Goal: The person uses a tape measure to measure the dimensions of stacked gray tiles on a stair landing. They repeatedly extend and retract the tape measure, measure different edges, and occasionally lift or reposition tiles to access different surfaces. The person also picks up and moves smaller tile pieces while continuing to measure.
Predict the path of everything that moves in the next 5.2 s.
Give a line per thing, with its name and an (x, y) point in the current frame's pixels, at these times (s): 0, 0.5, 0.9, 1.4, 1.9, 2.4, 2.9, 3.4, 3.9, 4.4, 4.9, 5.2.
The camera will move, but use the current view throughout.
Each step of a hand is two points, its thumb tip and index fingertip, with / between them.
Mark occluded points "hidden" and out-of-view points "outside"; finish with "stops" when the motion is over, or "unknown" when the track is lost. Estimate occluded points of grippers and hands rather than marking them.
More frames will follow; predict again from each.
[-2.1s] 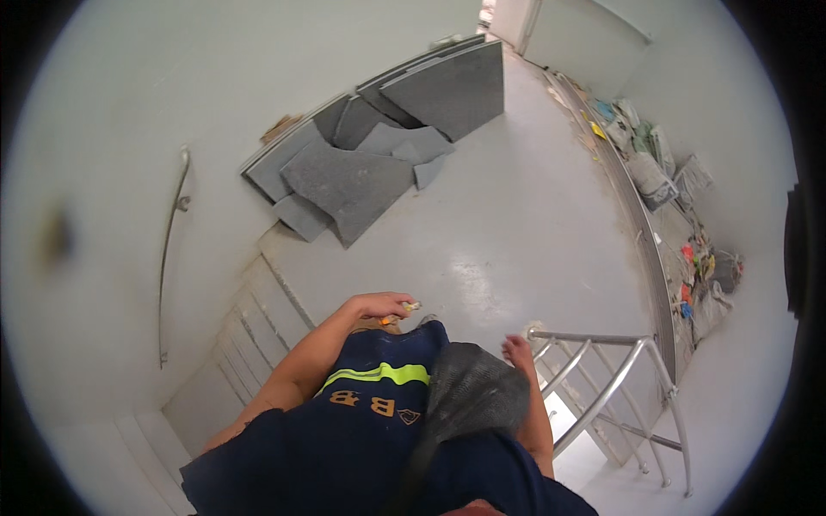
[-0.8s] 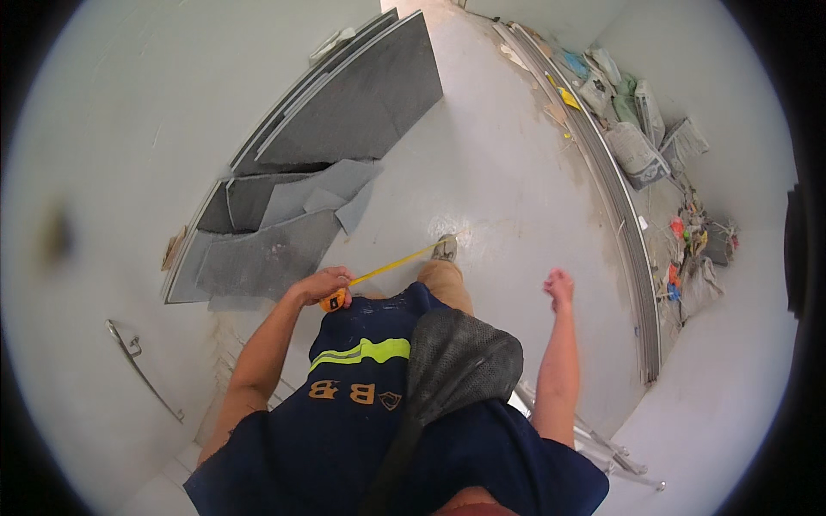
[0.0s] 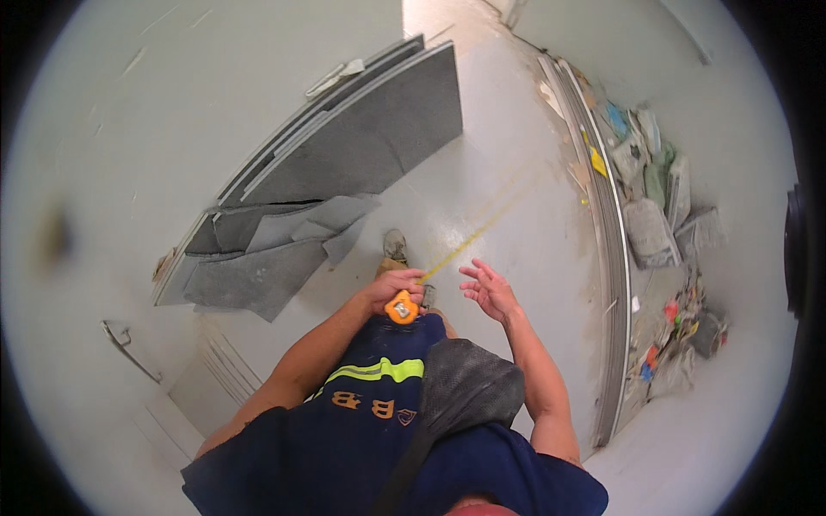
orange tape measure: (401, 307) (396, 284) (412, 283) (383, 239) (379, 208) (380, 207) (375, 206) (380, 206) (381, 218) (363, 229) (355, 230) (353, 228)
left hand: (417, 284)/(429, 275) (407, 264)/(409, 260) (413, 262)/(412, 267) (385, 233)/(386, 234) (381, 205)/(381, 203) (383, 203)/(382, 201) (379, 202)/(378, 200) (381, 201)/(381, 201) (381, 204)/(381, 205) (364, 213)/(365, 216) (354, 212)/(354, 217) (353, 209)/(350, 215)
right hand: (483, 269)/(471, 263) (473, 204)/(466, 213) (476, 191)/(468, 205) (524, 278)/(522, 292) (521, 319)/(516, 333) (521, 332)/(515, 345) (522, 336)/(515, 349) (523, 338)/(516, 351) (523, 344)/(517, 357) (521, 341)/(515, 356) (522, 337)/(516, 353) (520, 334)/(514, 350)

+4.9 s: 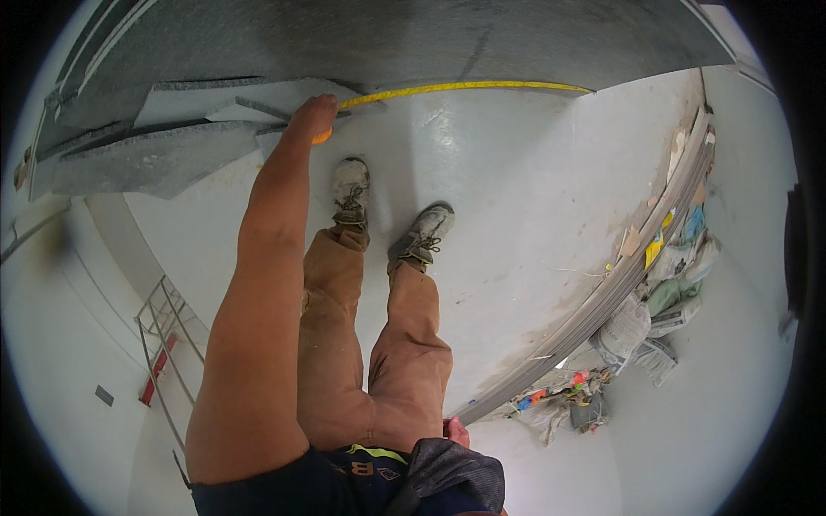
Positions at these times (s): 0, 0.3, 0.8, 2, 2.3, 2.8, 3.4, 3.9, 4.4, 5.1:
orange tape measure: (321, 133) (320, 129) (322, 124) (291, 339) (273, 335) (230, 259) (341, 339) (254, 135) (141, 76) (145, 105)
large gray stone tile: (394, 36) (394, 36) (394, 36) (394, 36) (394, 36) (394, 36) (394, 36) (394, 36) (435, 18) (429, 32)
left hand: (336, 104)/(332, 108) (336, 98)/(327, 102) (333, 92)/(322, 96) (312, 322)/(273, 294) (284, 313)/(259, 283) (235, 236)/(237, 212) (347, 310)/(342, 288) (219, 89)/(216, 95) (118, 49)/(114, 77) (116, 79)/(114, 100)
right hand: (456, 418)/(439, 423) (456, 418)/(439, 423) (457, 419)/(438, 422) (485, 388)/(471, 391) (512, 372)/(498, 374) (653, 203)/(648, 200) (646, 12)/outside (686, 21)/(699, 29) (714, 49)/(703, 52) (710, 72)/(702, 68)

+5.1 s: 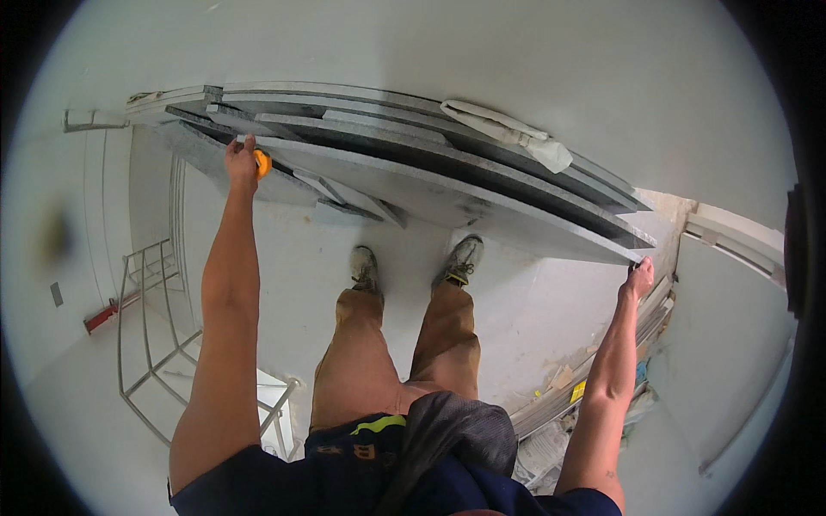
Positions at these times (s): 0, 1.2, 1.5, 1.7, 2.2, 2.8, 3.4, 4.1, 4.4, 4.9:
orange tape measure: (261, 164) (247, 215) (251, 211) (255, 203) (257, 198) (253, 227) hidden hidden hidden hidden
large gray stone tile: (445, 197) (445, 240) (436, 234) (432, 227) (430, 220) (414, 250) (411, 254) (405, 258) (384, 247) (389, 246)
large gray stone tile: (452, 164) (452, 164) (454, 180) (439, 184) (433, 212) (404, 237) (360, 243) (388, 237) (356, 231) (366, 233)
broken dark gray tile piece: (381, 121) (381, 121) (381, 121) (381, 121) (381, 121) (381, 121) (381, 121) (292, 163) (289, 167) (261, 197)
left hand: (251, 136)/(239, 141) (235, 187)/(226, 189) (237, 185)/(229, 186) (240, 175)/(230, 177) (242, 171)/(233, 173) (240, 199)/(228, 197) (339, 245)/(323, 215) (333, 244)/(319, 215) (335, 242)/(322, 215) (337, 243)/(316, 206)
right hand: (647, 259)/(645, 254) (590, 220)/(599, 207) (564, 202)/(579, 195) (564, 209)/(577, 202) (543, 264)/(566, 249) (544, 292)/(555, 279) (548, 302)/(561, 285) (434, 164)/(428, 132) (430, 162)/(431, 126) (408, 213)/(416, 177)

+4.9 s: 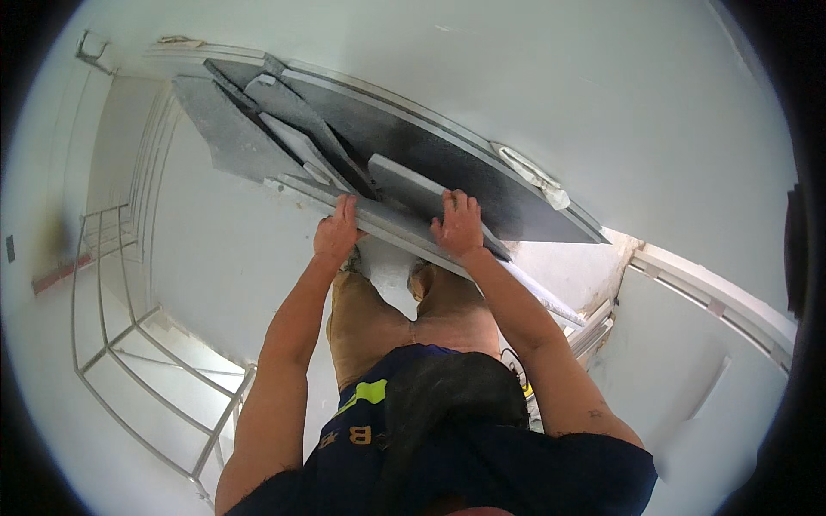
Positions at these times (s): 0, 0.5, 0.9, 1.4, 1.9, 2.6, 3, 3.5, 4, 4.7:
orange tape measure: hidden hidden hidden hidden hidden hidden (373, 251) (420, 238) (428, 234) (546, 285)
large gray stone tile: (407, 245) (408, 256) (421, 262) (410, 260) (400, 267) (398, 266) (401, 271) (408, 279) stops
large gray stone tile: (410, 232) (475, 272) (484, 275) (482, 276) (479, 282) (485, 283) (490, 282) (440, 283) stops
broken dark gray tile piece: (423, 197) (429, 222) (433, 228) (425, 229) (414, 234) (410, 234) (407, 235) (379, 224) stops
left hand: (361, 235)/(351, 199) (355, 241)/(338, 199) (353, 244)/(350, 205) (351, 247)/(348, 210) (349, 256)/(347, 219) (345, 261)/(346, 221) (374, 229)/(373, 196) (414, 213)/(409, 196) (425, 225)/(420, 211) (391, 239)/(382, 219)
right hand: (437, 220)/(449, 193) (412, 262)/(432, 228) (425, 262)/(425, 242) (425, 267)/(425, 247) (422, 275)/(423, 253) (412, 274)/(420, 254) (412, 254)/(415, 245) (426, 223)/(405, 227) (418, 237)/(421, 216) (536, 282)/(538, 284)

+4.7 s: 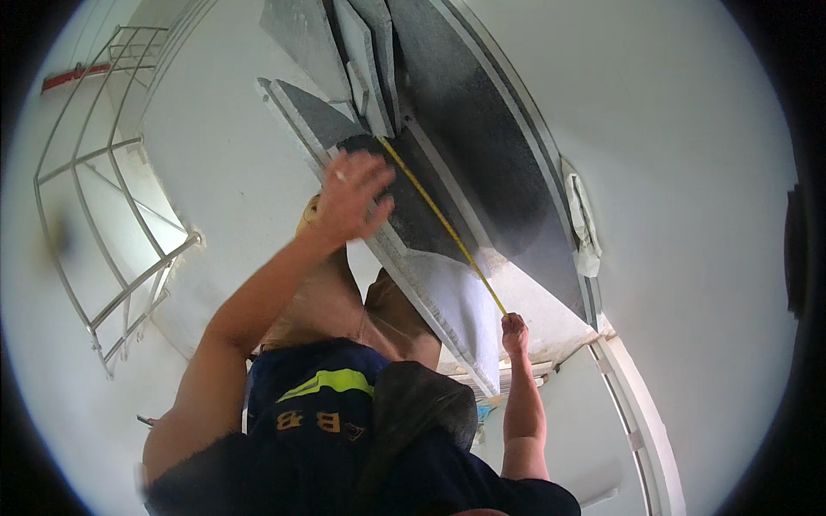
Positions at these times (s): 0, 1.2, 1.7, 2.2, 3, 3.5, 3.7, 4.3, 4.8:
orange tape measure: (512, 325) (495, 308) (502, 283) (495, 259) (495, 262) (512, 281) stops
large gray stone tile: (385, 255) (400, 275) (409, 281) (408, 273) (413, 278) (407, 287) (404, 287) stops
large gray stone tile: (439, 290) (434, 288) (445, 293) (443, 279) (456, 279) (470, 290) stops
broken dark gray tile piece: (410, 217) (403, 207) (415, 219) (415, 213) (431, 215) (442, 225) (438, 225) stops
left hand: (386, 192)/(389, 164) (387, 234)/(397, 218) (386, 230)/(392, 213) (386, 231)/(387, 213) (385, 232)/(383, 213) (378, 233)/(374, 209) (376, 233)/(372, 208) stops
right hand: (505, 316)/(505, 319) (491, 299)/(491, 304) (498, 275)/(499, 279) (490, 251)/(492, 257) (491, 255)/(492, 260) (508, 273)/(507, 279) stops

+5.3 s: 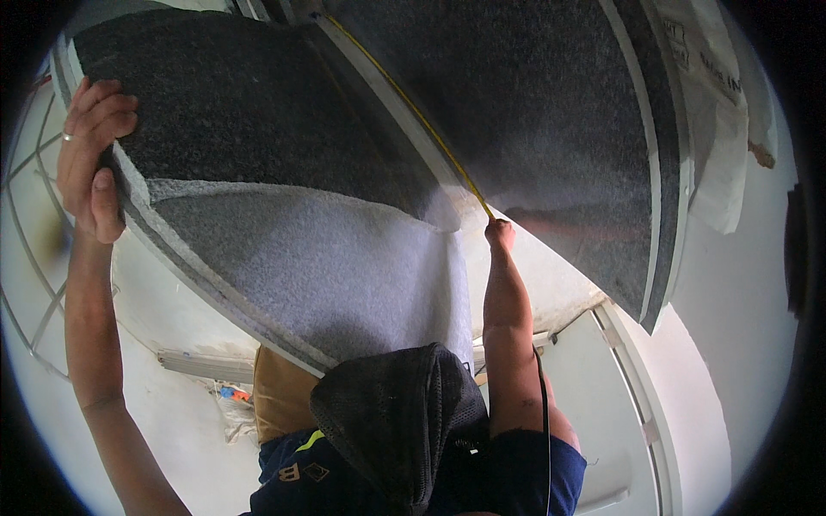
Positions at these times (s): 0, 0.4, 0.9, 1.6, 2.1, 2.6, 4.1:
orange tape measure: (497, 228) (493, 259) (500, 289) (497, 293) (478, 358) (488, 348) (571, 316)
large gray stone tile: (187, 276) (204, 266) (203, 241) (228, 249) (222, 222) (267, 236) (225, 214)
large gray stone tile: (323, 267) (312, 270) (311, 273) (313, 283) (283, 256) (342, 287) (341, 279)
broken dark gray tile piece: (249, 106) (232, 99) (223, 93) (206, 87) (167, 83) (233, 101) (246, 73)
large dark gray stone tile: (516, 103) (516, 103) (516, 103) (516, 103) (516, 103) (516, 103) outside
left hand: (108, 167)/(127, 119) (127, 158)/(147, 120) (154, 152)/(168, 112) (166, 140)/(177, 103) (170, 124)/(181, 89) (173, 90)/(187, 60) (170, 92)/(184, 61)
right hand: (490, 218)/(492, 225) (481, 247)/(480, 255) (487, 279)/(490, 259) (473, 319)/(512, 241) (462, 345)/(462, 335) (473, 347)/(482, 332) (611, 301)/(594, 305)

